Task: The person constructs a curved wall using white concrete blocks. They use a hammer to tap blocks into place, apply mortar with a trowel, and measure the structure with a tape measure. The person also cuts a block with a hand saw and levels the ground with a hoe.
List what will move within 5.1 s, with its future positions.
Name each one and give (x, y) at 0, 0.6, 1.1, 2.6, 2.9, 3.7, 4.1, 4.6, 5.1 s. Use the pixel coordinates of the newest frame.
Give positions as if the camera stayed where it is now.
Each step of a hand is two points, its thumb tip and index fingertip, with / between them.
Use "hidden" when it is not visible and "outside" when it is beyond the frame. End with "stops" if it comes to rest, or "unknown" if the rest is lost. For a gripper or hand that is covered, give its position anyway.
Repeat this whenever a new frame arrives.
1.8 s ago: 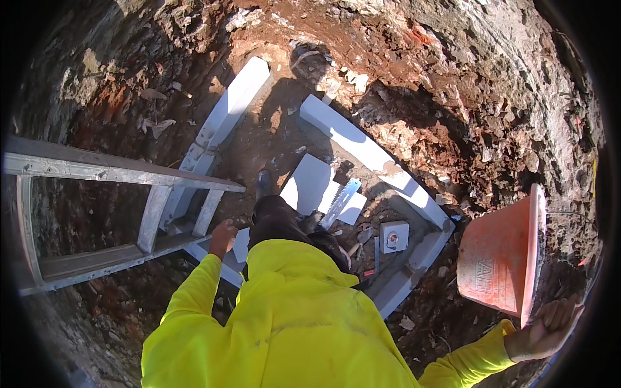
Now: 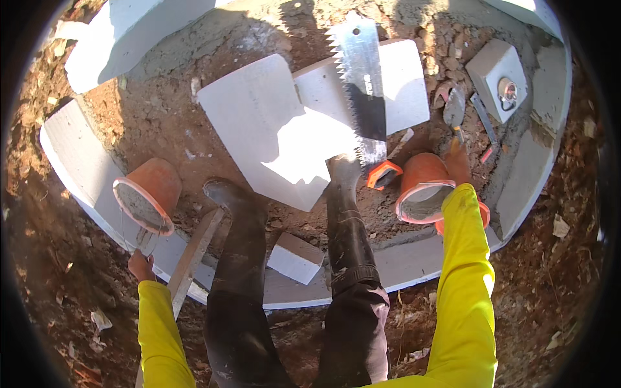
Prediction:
orange mortar bucket: (148, 196) (160, 196) (129, 186) (133, 187) (129, 188) (133, 182) (134, 182) (133, 187) (134, 182)
trowel with wooden handle: (455, 112) (349, 179) (141, 177) (150, 188) (128, 210) (152, 175) (120, 210) (100, 175) (145, 196)
left hand: (153, 252)/(145, 248) (156, 225)/(165, 220) (127, 207)/(137, 209) (129, 208)/(138, 208) (126, 208)/(135, 208) (130, 204)/(138, 204) (131, 205)/(140, 206) (131, 210)/(140, 211) (130, 205)/(139, 203)
right hand: (455, 149)/(466, 142) (407, 224)/(415, 196) (163, 181)/(157, 164) (175, 192)/(175, 179) (161, 217)/(164, 205) (179, 177)/(174, 163) (154, 222)/(158, 207) (124, 185)/(123, 175) (177, 194)/(170, 183)

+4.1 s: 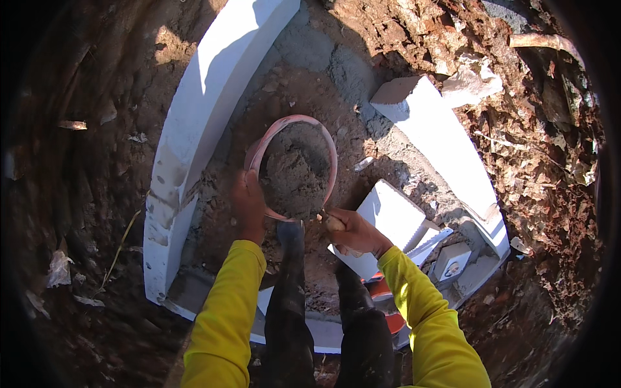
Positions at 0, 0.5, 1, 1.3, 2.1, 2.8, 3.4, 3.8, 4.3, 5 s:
orange mortar bucket: (294, 168) (286, 169) (295, 168) (266, 173) stops
trowel with wooden handle: (306, 194) (316, 139) (298, 193) (297, 128) (352, 96) (298, 87) (366, 88) (352, 96) (348, 177) (269, 183)
left hand: (252, 171)/(253, 180) (243, 173)/(243, 181) (253, 171)/(255, 176) (217, 182)/(218, 187) (231, 94)/(191, 60) (236, 96)/(195, 61) (239, 97)/(199, 61) (232, 97)/(192, 61) (229, 90)/(190, 57) (363, 264)/(340, 237)
right hand: (330, 236)/(325, 222) (337, 186)/(334, 173) (318, 217)/(311, 201) (320, 176)/(318, 166) (345, 98)/(336, 104) (318, 85)/(326, 83) (338, 105)/(345, 104) (341, 98)/(332, 101) (349, 212)/(351, 209) (380, 248)/(403, 239)

